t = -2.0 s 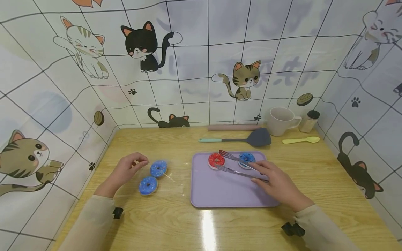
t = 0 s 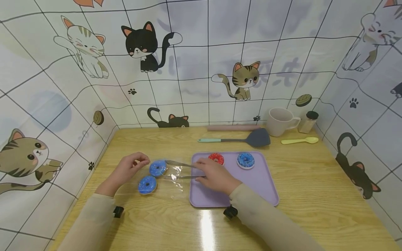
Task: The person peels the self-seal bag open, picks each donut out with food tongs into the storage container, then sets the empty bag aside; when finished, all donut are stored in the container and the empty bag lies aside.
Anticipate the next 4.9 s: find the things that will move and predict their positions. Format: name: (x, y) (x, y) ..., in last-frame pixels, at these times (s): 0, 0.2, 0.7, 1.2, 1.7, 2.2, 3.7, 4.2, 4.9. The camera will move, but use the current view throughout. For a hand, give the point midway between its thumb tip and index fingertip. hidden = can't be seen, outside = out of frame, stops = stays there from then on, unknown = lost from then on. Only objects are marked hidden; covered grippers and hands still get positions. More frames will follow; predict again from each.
metal food tongs: (187, 172) (185, 171) (184, 171) (183, 171) (185, 171) (197, 175) (260, 187) (279, 189) (288, 191)
blue sprinkled donut: (158, 168) (158, 168) (158, 168) (158, 168) (158, 168) (170, 171) (226, 179) (241, 182) (250, 184)
right hand: (195, 173) (194, 172) (193, 173) (191, 173) (191, 173) (206, 177) (272, 190) (289, 192) (299, 192)

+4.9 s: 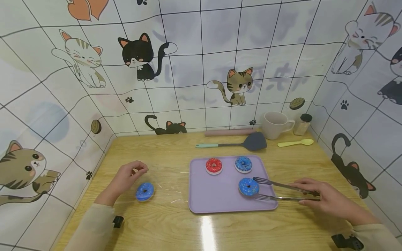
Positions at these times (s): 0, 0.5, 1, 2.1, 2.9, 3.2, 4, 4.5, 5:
metal food tongs: (286, 192) (286, 190) (246, 182) (194, 184) (181, 184) (177, 185) (178, 185) (191, 184) (212, 186)
blue sprinkled donut: (145, 192) (145, 192) (145, 192) (145, 192) (145, 192) (145, 192) (147, 190) (159, 186) (179, 184)
right hand: (296, 194) (292, 192) (256, 184) (200, 184) (189, 184) (186, 185) (185, 186) (199, 184) (220, 187)

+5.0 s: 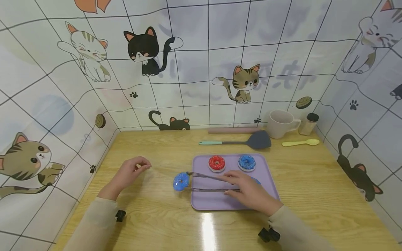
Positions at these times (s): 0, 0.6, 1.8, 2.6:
metal food tongs: (215, 184) (242, 188) (260, 182) (302, 171)
blue sprinkled donut: (182, 181) (208, 183) (216, 183) (216, 183)
left hand: (152, 166) (148, 167) stops
right hand: (223, 185) (251, 190) (271, 187) (313, 178)

